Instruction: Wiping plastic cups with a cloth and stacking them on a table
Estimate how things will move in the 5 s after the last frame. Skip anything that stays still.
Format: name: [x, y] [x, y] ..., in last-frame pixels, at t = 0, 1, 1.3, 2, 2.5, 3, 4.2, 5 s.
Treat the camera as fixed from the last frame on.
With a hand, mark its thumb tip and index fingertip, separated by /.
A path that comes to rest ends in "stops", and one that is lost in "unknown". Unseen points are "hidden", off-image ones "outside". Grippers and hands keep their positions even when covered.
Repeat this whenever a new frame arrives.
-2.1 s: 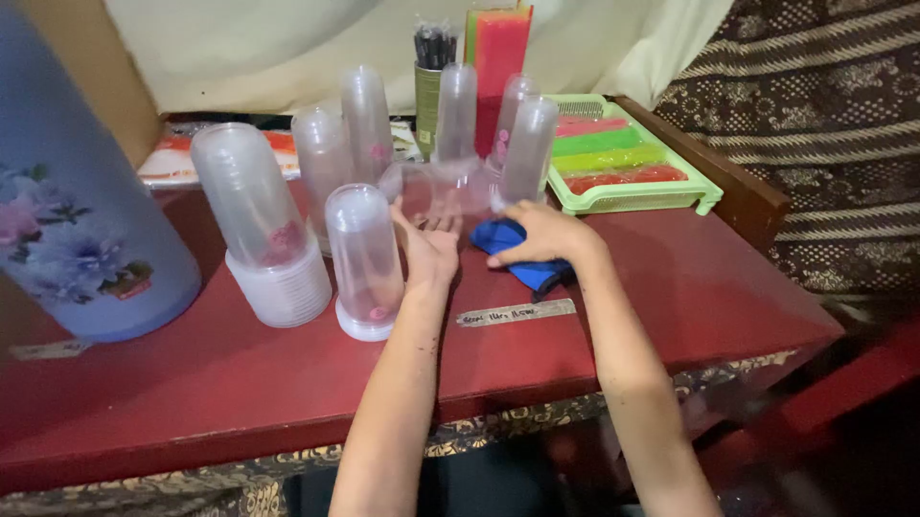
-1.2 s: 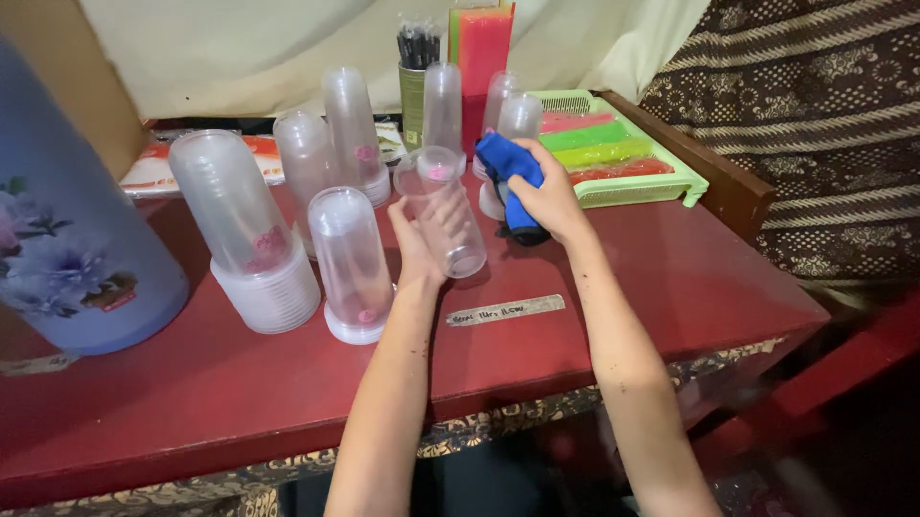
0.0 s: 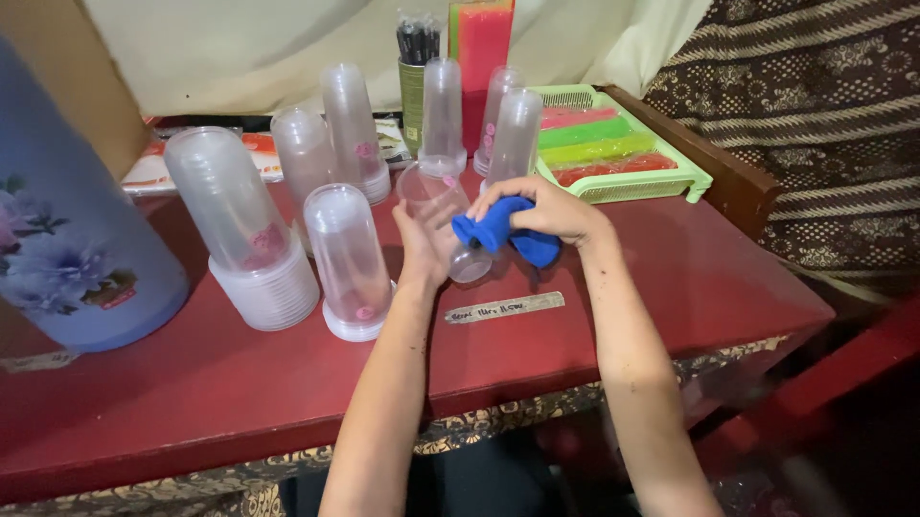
blue cloth: [506, 230] [506, 222] [489, 193] [491, 213] [484, 225] [482, 196] [483, 212] [477, 218]
clear plastic cup: [446, 220] [459, 231] [454, 216] [454, 228] [443, 220] [465, 231] [455, 206] [438, 195]
left hand: [401, 193]/[444, 197] [430, 181]/[452, 211] [402, 182]/[467, 193] [403, 191]/[432, 214] [397, 186]/[448, 190] [433, 174]/[469, 189] [420, 174]/[437, 182] [410, 192]/[413, 193]
right hand: [506, 230]/[474, 218] [504, 220]/[473, 199] [493, 202]/[471, 172] [486, 219]/[461, 187] [491, 227]/[459, 214] [492, 206]/[463, 182] [497, 212]/[461, 207] [502, 219]/[463, 229]

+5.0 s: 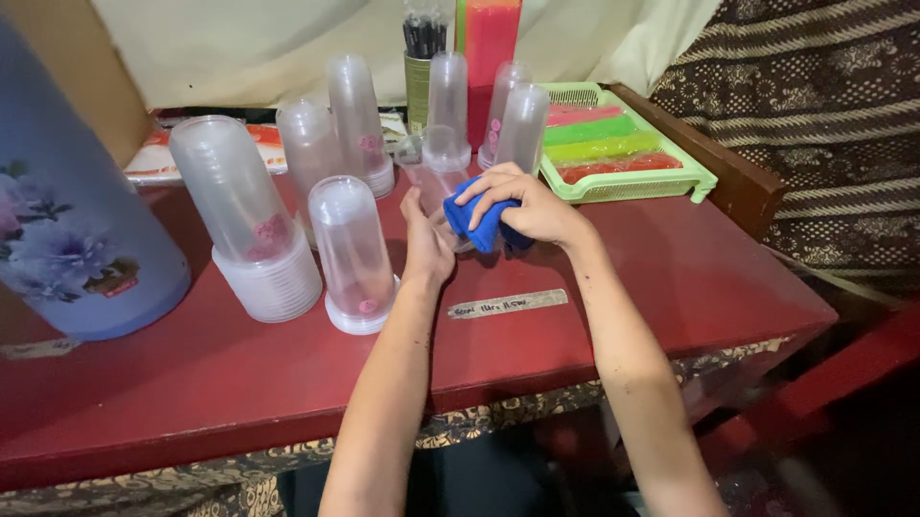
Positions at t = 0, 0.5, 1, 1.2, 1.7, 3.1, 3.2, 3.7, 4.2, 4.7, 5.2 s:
blue cloth: [483, 215] [484, 201] [507, 154] [502, 160] [472, 172] [513, 191] [509, 193] [501, 215] [508, 222] [500, 230] [525, 253]
clear plastic cup: [443, 191] [451, 191] [479, 223] [476, 217] [461, 178] [453, 177] [444, 177] [443, 198] [419, 200] stops
left hand: [415, 188]/[418, 188] [416, 177]/[448, 177] [484, 184]/[464, 189] [454, 174]/[454, 179] [482, 205]/[435, 162] [483, 193]/[416, 151] [477, 188]/[408, 155] [405, 166]/[399, 181] [367, 192]/[418, 184] [369, 207]/[405, 194] [371, 207]/[402, 191]
right hand: [508, 217]/[469, 227] [507, 208]/[467, 213] [509, 164]/[505, 125] [493, 162]/[495, 125] [463, 183]/[461, 153] [504, 157]/[505, 169] [499, 161]/[501, 170] [484, 193]/[484, 180] [482, 213]/[483, 184] [471, 229]/[466, 201] [494, 244]/[475, 225]

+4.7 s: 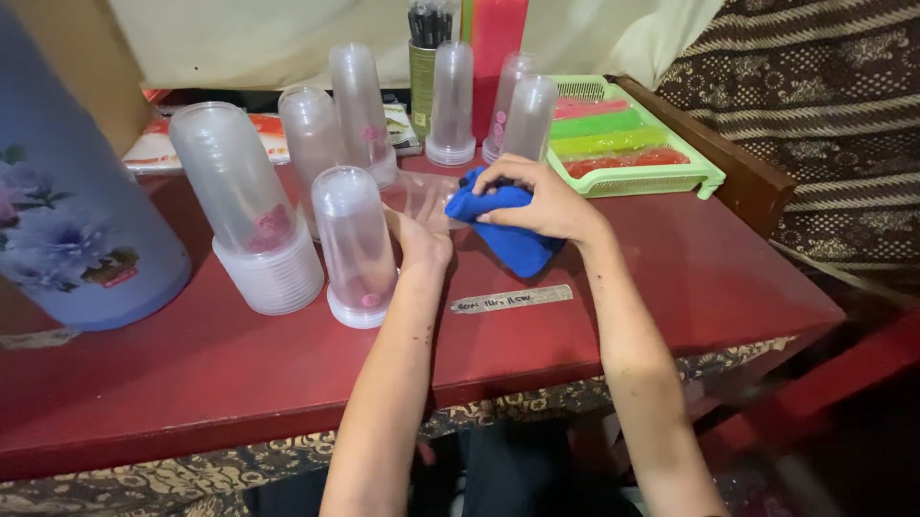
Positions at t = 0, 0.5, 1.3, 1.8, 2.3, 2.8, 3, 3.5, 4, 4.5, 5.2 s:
blue cloth: [510, 225] [535, 248] [530, 257] stops
clear plastic cup: [418, 198] [423, 199] [451, 164] [473, 173] [465, 162] [502, 127] [513, 134] [507, 114] [536, 114] [474, 115] [357, 235]
left hand: [374, 200]/[410, 187] [376, 200]/[407, 185] [408, 176]/[428, 172] [437, 163]/[449, 168] [445, 163]/[440, 174] [453, 155]/[458, 159] [443, 156]/[435, 145] [447, 156]/[469, 162] [477, 161]/[471, 156] [451, 183]/[462, 182] [455, 187]/[466, 197]
right hand: [481, 223]/[475, 195] [504, 240]/[484, 219] [499, 181]/[498, 173] [498, 155]/[492, 176] [474, 198]/[508, 156] [543, 125]/[566, 126] [561, 118]/[558, 131] [515, 141]/[545, 109] [555, 119]/[543, 131] [510, 125]/[509, 91] [477, 94]/[522, 35]

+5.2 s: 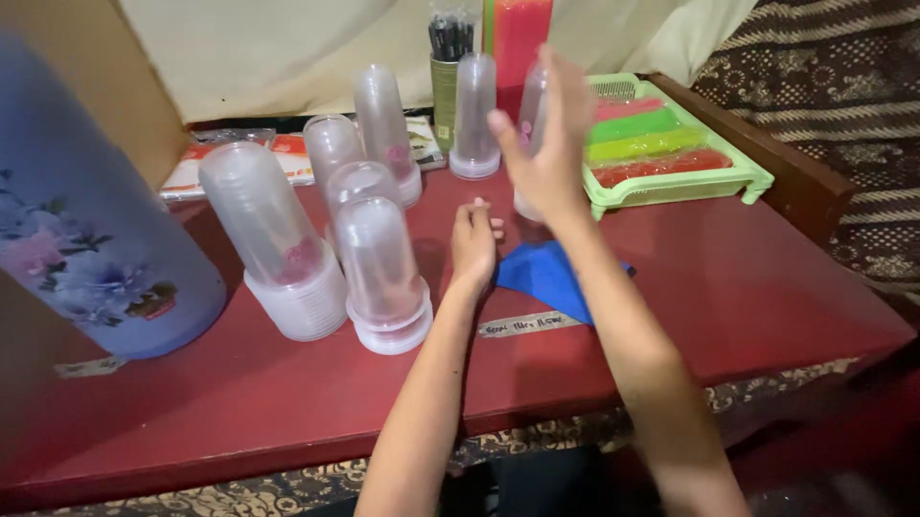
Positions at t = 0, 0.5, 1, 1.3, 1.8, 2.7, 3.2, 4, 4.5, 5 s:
clear plastic cup: [555, 145] [554, 149] [552, 162] [557, 163] [716, 112] [633, 101] [436, 152] [484, 172] [483, 166] [475, 183]
stack of clear plastic cups: [552, 154] [551, 158] [546, 170] [552, 170] [558, 180] [492, 131] [500, 149] [555, 153] [556, 153] [542, 158]
left hand: [478, 200]/[490, 210] [487, 211]/[490, 214] [489, 187]/[491, 182] [489, 182]/[522, 188] [483, 198]/[547, 220] [452, 175]/[487, 169] [518, 222]/[460, 192] [524, 227]/[472, 196] [518, 210]/[467, 195] [475, 183]/[447, 189]
right hand: [497, 114]/[542, 51] [541, 157]/[599, 115] [569, 120]/[549, 126] [574, 117]/[557, 123] [763, 125]/[729, 85] [657, 120]/[603, 131] [484, 173]/[492, 131] [497, 192]/[533, 152] [500, 179]/[532, 149] [530, 167]/[524, 170]

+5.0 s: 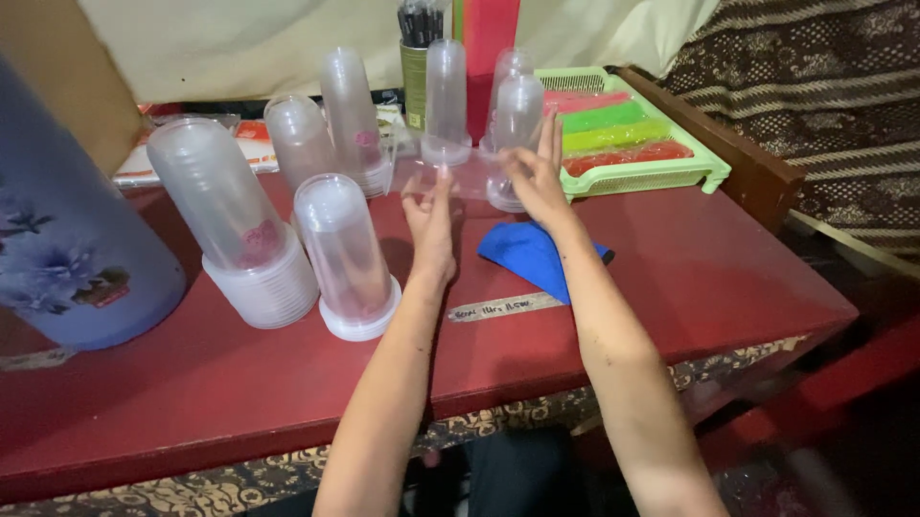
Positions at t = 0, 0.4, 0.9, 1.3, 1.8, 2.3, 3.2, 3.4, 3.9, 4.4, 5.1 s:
blue cloth: [532, 256] [532, 256] [541, 260] [533, 263] [511, 154] [508, 146] [509, 139] [498, 143] [508, 154] [503, 154] [496, 152]
clear plastic cup: [448, 168] [428, 165] [410, 160] [414, 160] [420, 161] [458, 165] [453, 187] [455, 184] [458, 188] stops
stack of clear plastic cups: [515, 142] [529, 102] stops
left hand: [448, 167]/[420, 175] [431, 172]/[401, 171] [434, 166]/[385, 171] [441, 167]/[388, 168] [453, 173]/[395, 167] [467, 210]/[427, 153] [457, 171]/[442, 165] [424, 169]/[451, 170] [418, 164]/[467, 176] stops
right hand: [503, 153]/[498, 157] [549, 123]/[525, 149] [503, 245]/[516, 206] [494, 259]/[510, 231] [506, 143]/[524, 108] [496, 146]/[489, 90] [493, 129]/[503, 78] [483, 139]/[491, 86] [503, 145]/[502, 104] [499, 144]/[498, 102] [494, 144]/[495, 104]

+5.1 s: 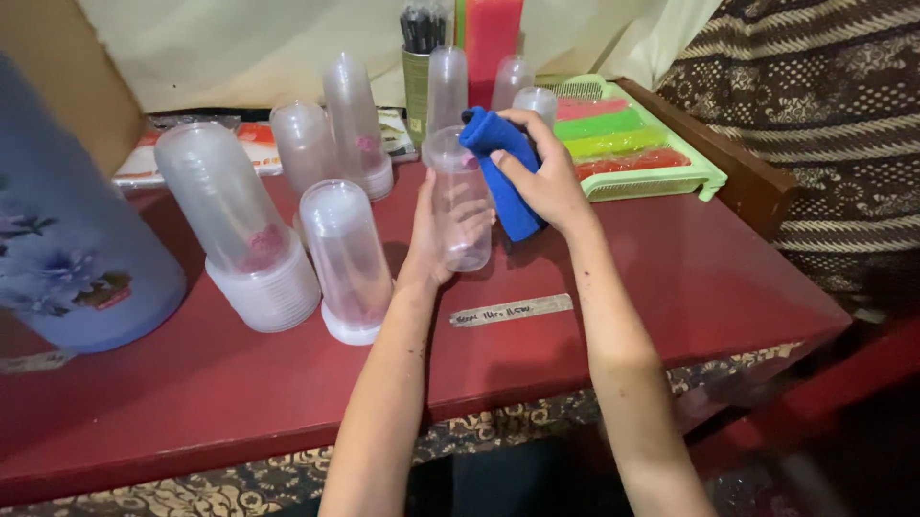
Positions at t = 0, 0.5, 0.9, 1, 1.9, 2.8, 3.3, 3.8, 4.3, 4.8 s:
blue cloth: [503, 165] [506, 161] [496, 210] [497, 220] [491, 183] [497, 229] [501, 196] [504, 213] stops
clear plastic cup: [460, 198] [459, 198] [452, 202] [450, 197] [460, 205] [452, 210] [460, 216] stops
left hand: [427, 171]/[467, 187] [425, 172]/[464, 187] [417, 169]/[460, 176] [414, 168]/[460, 178] [433, 165]/[456, 181] [405, 182]/[445, 187] [427, 171]/[466, 198] [429, 180]/[460, 193] stops
right hand: [496, 153]/[497, 114] [500, 151]/[500, 113] [482, 201]/[463, 180] [483, 212]/[458, 201] [485, 183]/[469, 147] [480, 229]/[462, 203] [490, 194]/[474, 161] [486, 205]/[467, 184] stops

